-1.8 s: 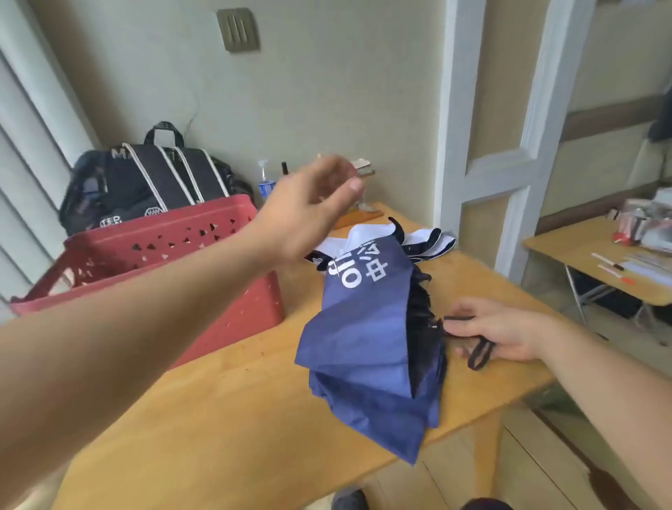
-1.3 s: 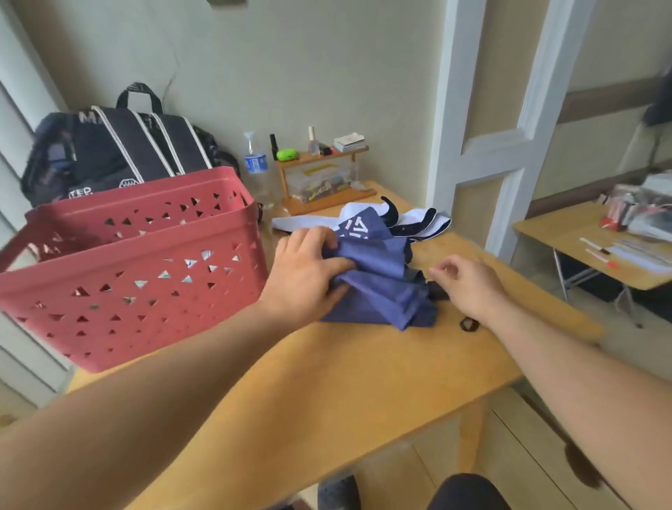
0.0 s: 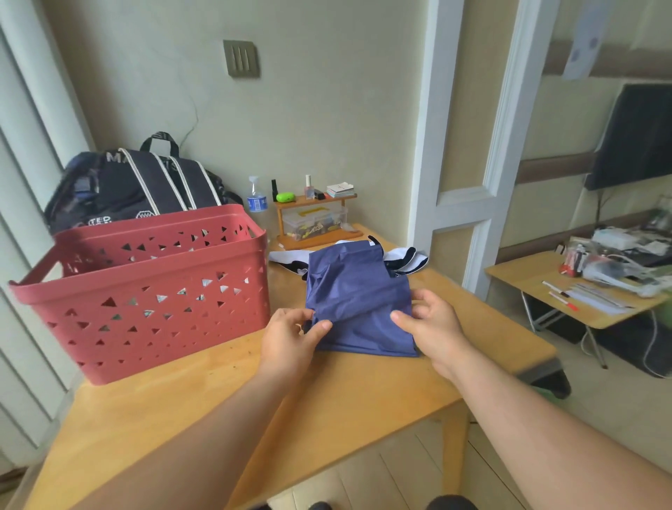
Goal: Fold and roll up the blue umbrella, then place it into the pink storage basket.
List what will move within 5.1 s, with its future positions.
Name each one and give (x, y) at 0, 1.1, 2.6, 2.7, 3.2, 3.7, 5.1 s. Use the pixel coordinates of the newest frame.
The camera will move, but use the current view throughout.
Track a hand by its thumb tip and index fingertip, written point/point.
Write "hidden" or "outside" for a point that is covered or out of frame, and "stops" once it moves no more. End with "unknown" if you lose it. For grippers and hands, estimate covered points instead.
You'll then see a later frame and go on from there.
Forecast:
blue folding umbrella: (359, 300) (356, 334) (357, 328) (356, 325) (356, 324) (354, 318) (357, 323)
left hand: (326, 321)/(318, 320) (330, 414)/(321, 377) (341, 341)/(343, 347) (342, 351)/(344, 349) (352, 362)/(342, 356) (352, 358)/(348, 343) (352, 397)/(333, 351)
right hand: (393, 318)/(398, 298) (377, 419)/(384, 422) (377, 342)/(372, 342) (381, 346)/(375, 346) (387, 348)/(384, 355) (381, 352)/(380, 334) (359, 361)/(358, 342)

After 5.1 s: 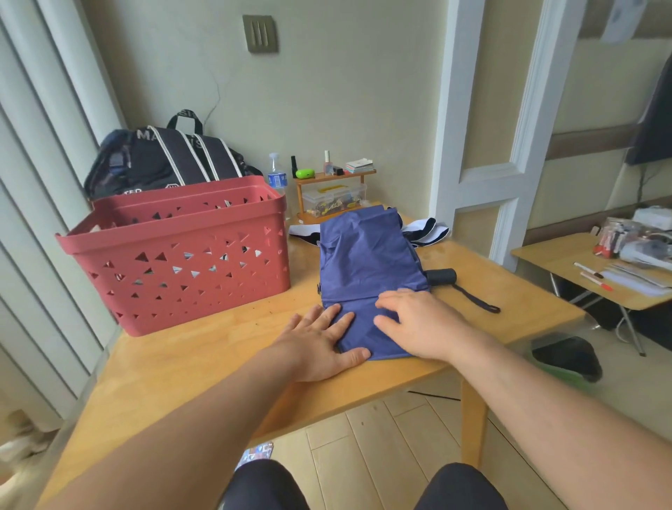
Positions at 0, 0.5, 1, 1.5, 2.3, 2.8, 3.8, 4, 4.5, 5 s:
left hand: (369, 350)/(351, 311) (350, 261)/(331, 239) (337, 319)/(334, 288) (330, 311)/(330, 299) (353, 324)/(344, 287) (330, 333)/(335, 309) (333, 350)/(350, 326) (330, 349)/(351, 328) (341, 356)/(354, 338) (356, 356)/(354, 353)
right hand: (376, 316)/(375, 301) (386, 337)/(386, 307) (414, 317)/(423, 297) (419, 314)/(420, 307) (426, 308)/(416, 301) (428, 304)/(426, 306) (403, 353)/(401, 338) (400, 354)/(398, 339) (418, 363)/(406, 364) (390, 314)/(389, 298)

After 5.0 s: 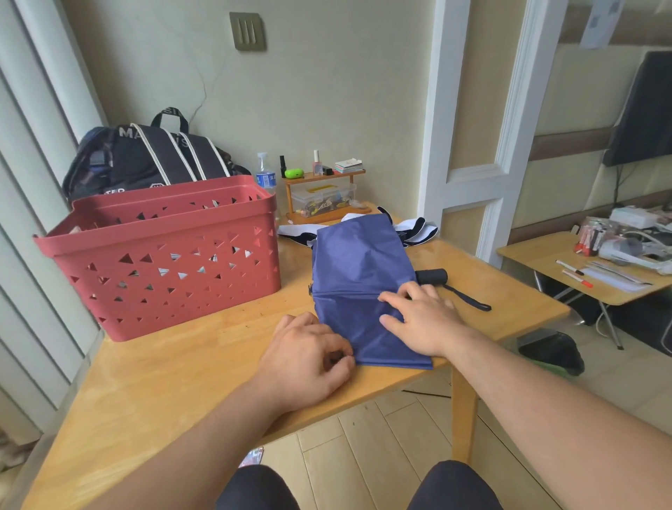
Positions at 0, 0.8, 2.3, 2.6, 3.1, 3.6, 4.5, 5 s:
left hand: (349, 357)/(347, 354) (380, 331)/(369, 302) (344, 249)/(326, 228) (328, 257)/(318, 229) (328, 302)/(324, 283) (339, 335)/(338, 331) (335, 354)/(351, 346) (335, 355)/(347, 353)
right hand: (382, 314)/(381, 298) (376, 313)/(379, 290) (398, 330)/(408, 302) (428, 291)/(428, 286) (399, 281)/(391, 263) (421, 333)/(420, 333) (409, 352)/(397, 356) (373, 323)/(391, 294)

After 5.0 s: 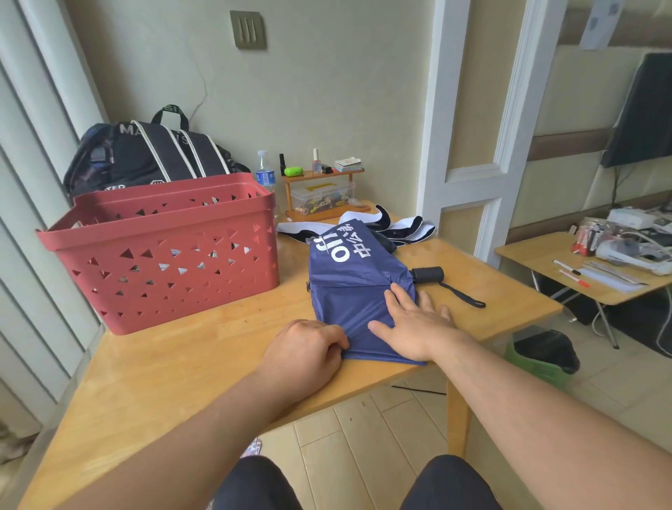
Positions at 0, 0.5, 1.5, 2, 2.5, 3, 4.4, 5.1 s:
left hand: (332, 349)/(343, 347) (364, 324)/(353, 296) (358, 303)/(352, 298) (357, 320)/(352, 297) (343, 238)/(321, 217) (334, 249)/(322, 224) (327, 240)/(318, 230) (320, 267)/(318, 268)
right hand: (370, 318)/(388, 291) (373, 326)/(399, 291) (386, 318)/(398, 291) (384, 320)/(398, 290) (384, 318)/(397, 289) (389, 320)/(395, 289) (391, 279)/(388, 256) (384, 304)/(391, 297)

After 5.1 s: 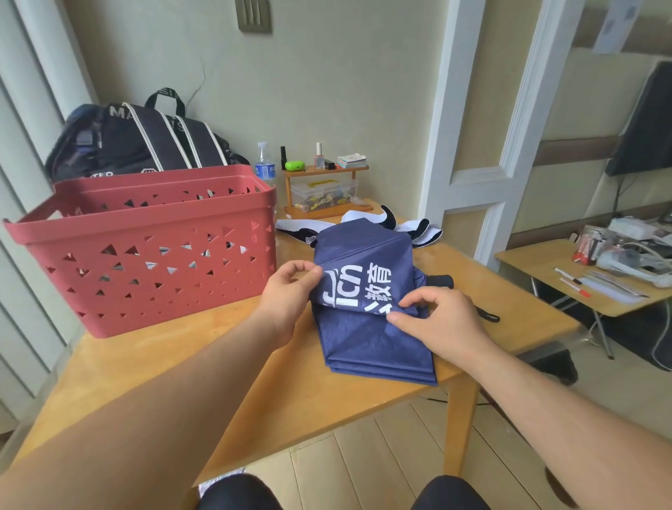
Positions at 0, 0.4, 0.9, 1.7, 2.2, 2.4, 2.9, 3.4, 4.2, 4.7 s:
left hand: (323, 272)/(321, 274) (320, 287)/(323, 275) (334, 323)/(336, 296) (318, 339)/(327, 333) (368, 363)/(362, 319) (367, 367)/(367, 328) (366, 370)/(372, 338) (363, 374)/(376, 359) (360, 349)/(355, 313) (356, 356)/(346, 316)
right hand: (392, 316)/(399, 309) (397, 284)/(397, 261) (397, 331)/(390, 291) (406, 350)/(407, 352) (401, 359)/(393, 354) (396, 320)/(418, 342) (391, 321)/(395, 280) (385, 295)/(377, 262) (405, 345)/(410, 314) (385, 337)/(388, 310)

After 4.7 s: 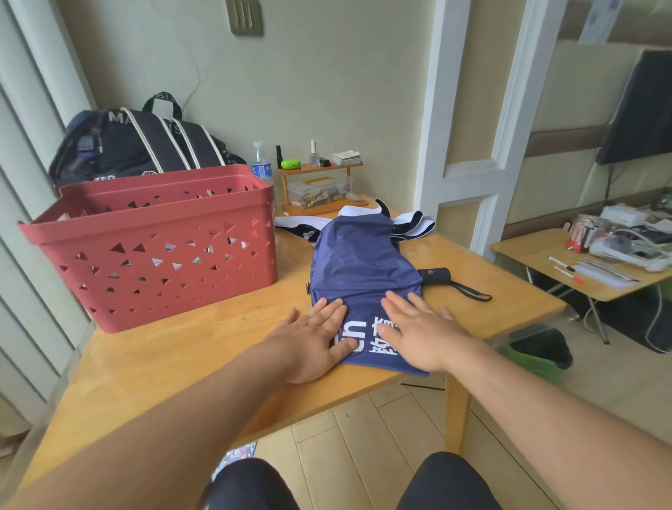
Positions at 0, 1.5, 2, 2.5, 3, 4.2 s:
left hand: (354, 340)/(344, 304) (334, 252)/(333, 250) (338, 241)/(333, 252) (336, 255)/(331, 245) (331, 278)/(330, 257) (334, 334)/(340, 311)
right hand: (381, 321)/(384, 298) (384, 324)/(380, 299) (396, 286)/(413, 269) (402, 217)/(396, 188) (404, 272)/(398, 241) (419, 338)/(400, 331)

